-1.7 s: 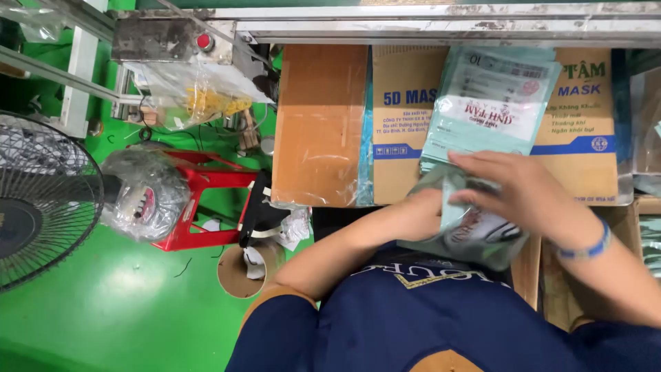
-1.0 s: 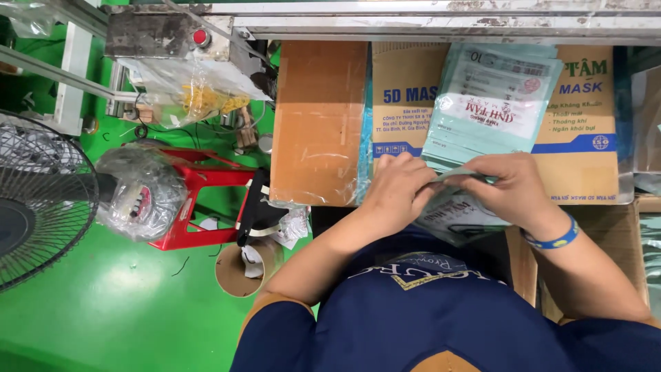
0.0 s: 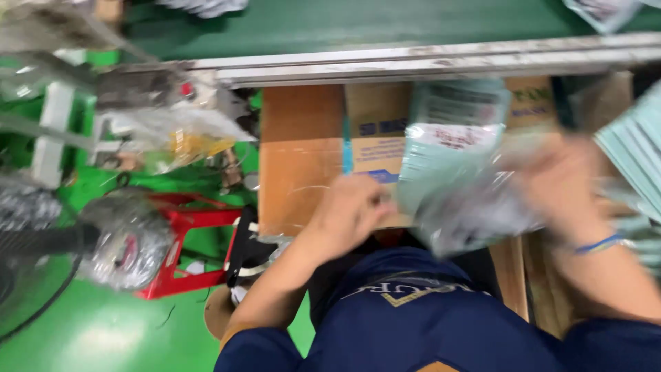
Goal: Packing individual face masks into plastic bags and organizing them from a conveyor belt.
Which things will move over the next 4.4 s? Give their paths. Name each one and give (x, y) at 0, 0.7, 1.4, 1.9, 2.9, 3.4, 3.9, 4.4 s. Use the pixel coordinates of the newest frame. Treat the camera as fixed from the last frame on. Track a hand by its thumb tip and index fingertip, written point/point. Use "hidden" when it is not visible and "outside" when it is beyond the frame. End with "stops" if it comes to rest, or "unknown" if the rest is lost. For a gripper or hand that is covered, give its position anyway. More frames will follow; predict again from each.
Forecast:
teal plastic mask bag: (480, 209) outside stops
stack of grey face masks: (205, 6) (205, 6) (343, 11) (335, 150) (333, 174) (343, 185) (392, 189) (436, 206)
teal plastic mask bag: hidden hidden hidden hidden hidden (442, 140) (447, 117) (456, 125)
left hand: (393, 219)/(385, 208) (282, 16)/outside (351, 32)/(339, 14) (334, 184)/(323, 139) (333, 183)/(316, 152) (340, 218)/(328, 175) (374, 198)/(385, 171) (418, 199)/(423, 187)
right hand: (512, 171)/(510, 164) (450, 116)/(446, 89) (340, 117)/(360, 23) (352, 167)/(356, 135) (351, 179)/(343, 150) (360, 221)/(345, 196) (446, 155)/(448, 147) (450, 139)/(440, 124)

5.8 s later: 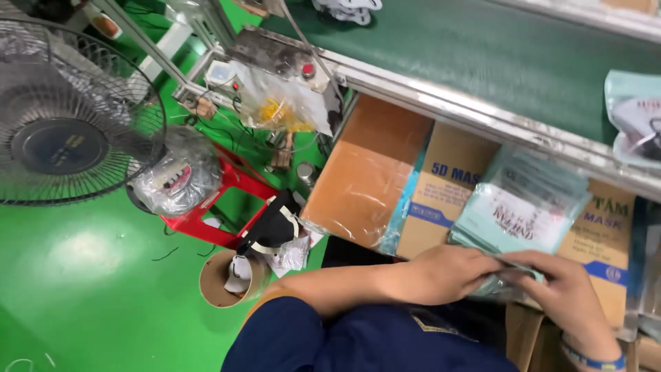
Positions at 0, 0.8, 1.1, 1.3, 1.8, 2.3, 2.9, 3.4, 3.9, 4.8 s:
stack of grey face masks: (498, 283) (483, 304) (496, 309) (538, 254) outside stops
teal plastic mask bag: (501, 277) (490, 297) (500, 303) (540, 248) (646, 104) stops
stack of grey face masks: (347, 9) (347, 9) (347, 9) (347, 9) (347, 9) outside (495, 127) (404, 205) (386, 217) (396, 215)
left hand: (486, 283)/(499, 269) (474, 282)/(471, 271) (470, 284)/(461, 267) (496, 214)/(500, 201) (447, 160)/(462, 117) (415, 35)/outside (479, 165)/(468, 132) (388, 218)/(396, 177) (388, 241)/(383, 188) (374, 226)/(391, 214)
right hand: (513, 279)/(510, 259) (512, 289)/(510, 274) (547, 292)/(544, 278) (563, 276)/(559, 265) (552, 247)/(550, 242) (549, 242)/(547, 232) (441, 183)/(478, 143) (422, 233)/(439, 177) (388, 246)/(395, 212) (503, 243)/(498, 227)

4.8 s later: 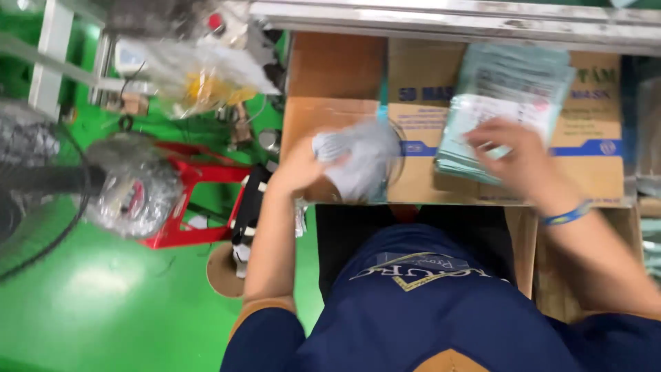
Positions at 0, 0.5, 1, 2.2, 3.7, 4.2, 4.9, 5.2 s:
stack of grey face masks: (356, 158) (468, 221) (466, 220) (480, 224) outside stops
teal plastic mask bag: (506, 112) (494, 120) (492, 133) (474, 218) outside stops
left hand: (343, 176)/(358, 157) (443, 218)/(469, 206) (454, 204)/(453, 196) (460, 232)/(469, 232) (410, 132)/(400, 105) (369, 114)/(365, 101) outside outside
right hand: (475, 151)/(466, 137) (492, 155)/(496, 153) (483, 145)/(471, 133) (460, 210)/(462, 164) (540, 109)/(551, 88) (520, 147)/(519, 139) (513, 161)/(505, 156) (514, 122)/(509, 117)

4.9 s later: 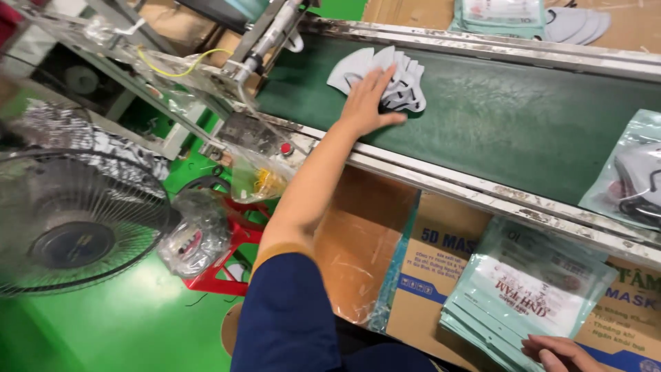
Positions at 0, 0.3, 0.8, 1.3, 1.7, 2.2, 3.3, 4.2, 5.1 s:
stack of grey face masks: (380, 79) (396, 73) (433, 246) (377, 298) (371, 301) (392, 297) outside outside (487, 301)
teal plastic mask bag: hidden hidden hidden hidden hidden (523, 321) (523, 321) (524, 305) (477, 305)
left hand: (401, 123)/(388, 60) (401, 76)/(399, 69) (384, 308)/(374, 247) (367, 320)/(361, 281) (356, 332)/(356, 281) (360, 309)/(365, 278) outside/(462, 341) outside/(468, 353) (446, 328)/(463, 326)
right hand: (547, 350)/(537, 339) (535, 322)/(531, 313) (427, 291)/(431, 270) (374, 315)/(380, 280) (372, 340)/(376, 294) (382, 323)/(382, 294) outside (498, 314)/(487, 303) (446, 360)/(444, 338)

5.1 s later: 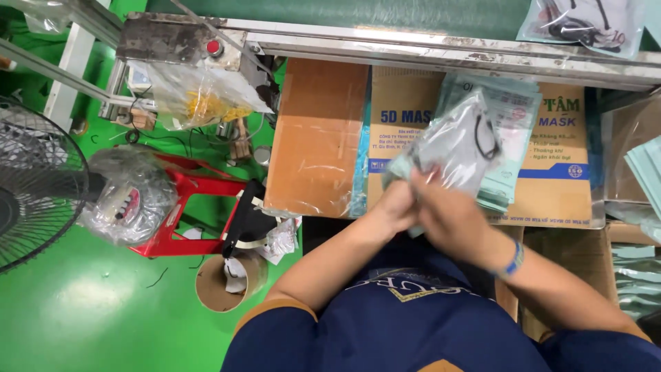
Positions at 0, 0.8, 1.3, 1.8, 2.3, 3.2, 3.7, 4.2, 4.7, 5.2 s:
stack of grey face masks: (456, 153) (460, 231) (484, 260) (552, 65) outside stops
teal plastic mask bag: (451, 152) (464, 223) (487, 255) (535, 42) outside stops
stack of grey face masks: hidden hidden outside outside outside (405, 91) (347, 183) (343, 186) (380, 162) (382, 202)
teal plastic mask bag: hidden hidden hidden hidden hidden hidden hidden (477, 155) (477, 155) (481, 141)
left hand: (431, 174)/(444, 169) (441, 208)/(444, 194) (459, 237)/(447, 226) (471, 45)/(473, 44) (353, 23)/outside (383, 131)/(366, 80) (342, 207)/(337, 166) (344, 208)/(331, 165) (346, 216)/(335, 162) (366, 204)/(378, 158)
right hand: (440, 188)/(438, 164) (474, 206)/(474, 200) (529, 234)/(522, 221) unknown

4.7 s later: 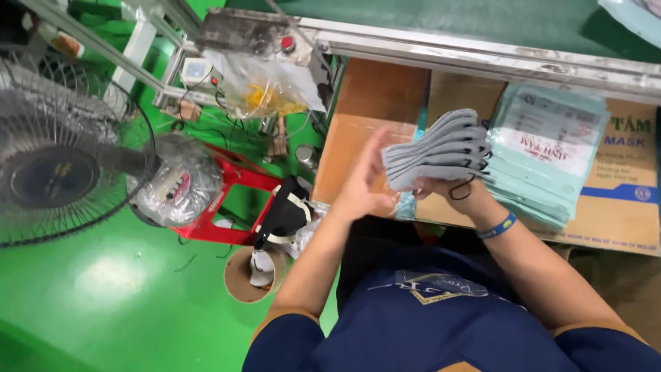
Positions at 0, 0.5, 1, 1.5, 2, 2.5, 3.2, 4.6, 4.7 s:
stack of grey face masks: (438, 153) (439, 191) (506, 226) (515, 158) (523, 145) (531, 237) (524, 248) outside outside
teal plastic mask bag: (545, 150) (545, 139) (544, 140) (556, 152) (516, 142) (534, 230) (527, 241) outside outside
left hand: (407, 199)/(400, 148) (420, 192)/(435, 149) (490, 225)/(495, 204) (492, 166)/(502, 153) (487, 165)/(499, 160) (515, 225)/(520, 202) (500, 231)/(503, 218) (455, 179)/(450, 173) (444, 181)/(439, 173)
right hand: (417, 197)/(412, 179) (537, 183)/(540, 171) (539, 165)/(545, 156) (560, 146)/(542, 137) (479, 190)/(483, 156) (540, 220)/(533, 203) (545, 232)/(537, 217) (652, 63)/outside (634, 96)/outside

